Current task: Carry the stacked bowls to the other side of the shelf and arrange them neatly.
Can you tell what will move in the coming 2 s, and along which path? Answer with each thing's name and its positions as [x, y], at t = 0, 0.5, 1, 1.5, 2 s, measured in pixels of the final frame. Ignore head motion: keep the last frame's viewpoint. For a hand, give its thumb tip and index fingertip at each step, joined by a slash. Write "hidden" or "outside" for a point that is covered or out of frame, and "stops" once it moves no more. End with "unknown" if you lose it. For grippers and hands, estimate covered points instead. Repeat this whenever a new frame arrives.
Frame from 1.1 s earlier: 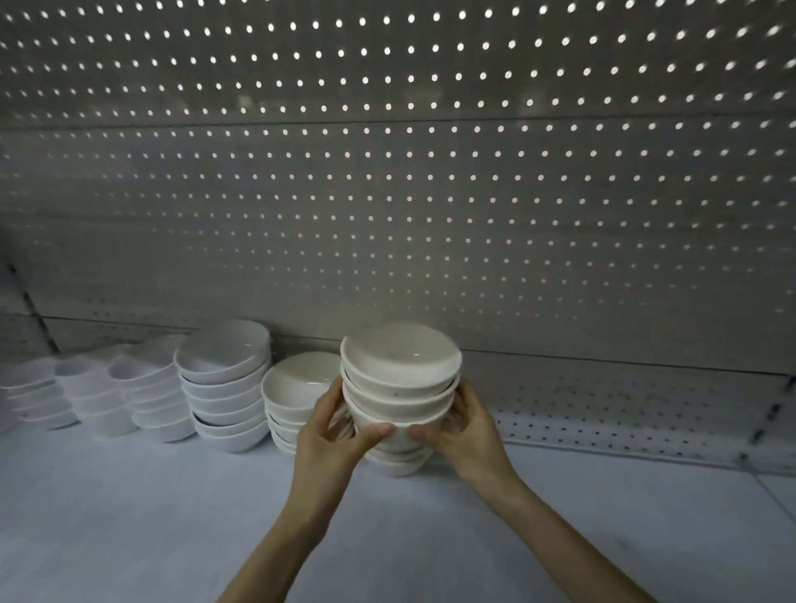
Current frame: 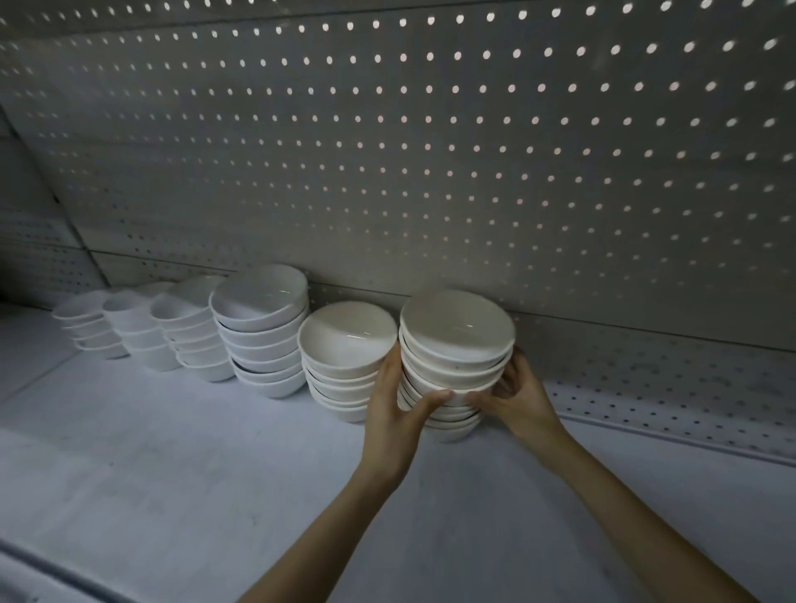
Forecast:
left hand: [450, 384]/[415, 333] [475, 407]/[410, 346] [474, 394]/[410, 341] [391, 423]/[336, 380] [355, 391]/[303, 354]
right hand: [461, 407]/[480, 342] [466, 394]/[479, 337] [460, 396]/[479, 335] [451, 394]/[486, 334] [421, 402]/[489, 338]

